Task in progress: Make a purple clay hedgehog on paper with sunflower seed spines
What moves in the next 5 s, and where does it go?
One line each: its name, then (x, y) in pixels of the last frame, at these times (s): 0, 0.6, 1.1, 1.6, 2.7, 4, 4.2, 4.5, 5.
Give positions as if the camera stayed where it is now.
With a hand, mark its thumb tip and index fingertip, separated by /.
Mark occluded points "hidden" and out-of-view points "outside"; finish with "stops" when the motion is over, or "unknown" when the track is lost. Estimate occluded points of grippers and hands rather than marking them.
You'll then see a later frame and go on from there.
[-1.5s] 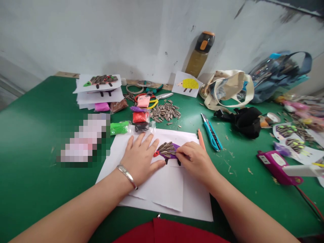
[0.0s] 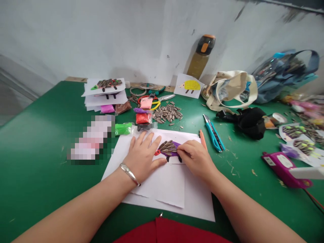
paper card with purple clay hedgehog: (169, 150) (169, 148) (170, 149) (171, 149) (171, 150) (162, 148) stops
left hand: (164, 158)/(160, 137) (160, 152)/(158, 142) (167, 162)/(171, 149) (167, 162)/(170, 150) (158, 151)/(161, 137) (159, 151)/(161, 152) (159, 151)/(161, 153) (160, 151)/(161, 153) (162, 153)/(162, 153)
right hand: (180, 149)/(177, 152) (179, 148)/(177, 152) (179, 148)/(177, 152) (178, 148)/(175, 151) (180, 142)/(176, 146) (165, 140)/(163, 145) (165, 140)/(164, 146) (165, 141)/(165, 150) (164, 142)/(164, 150)

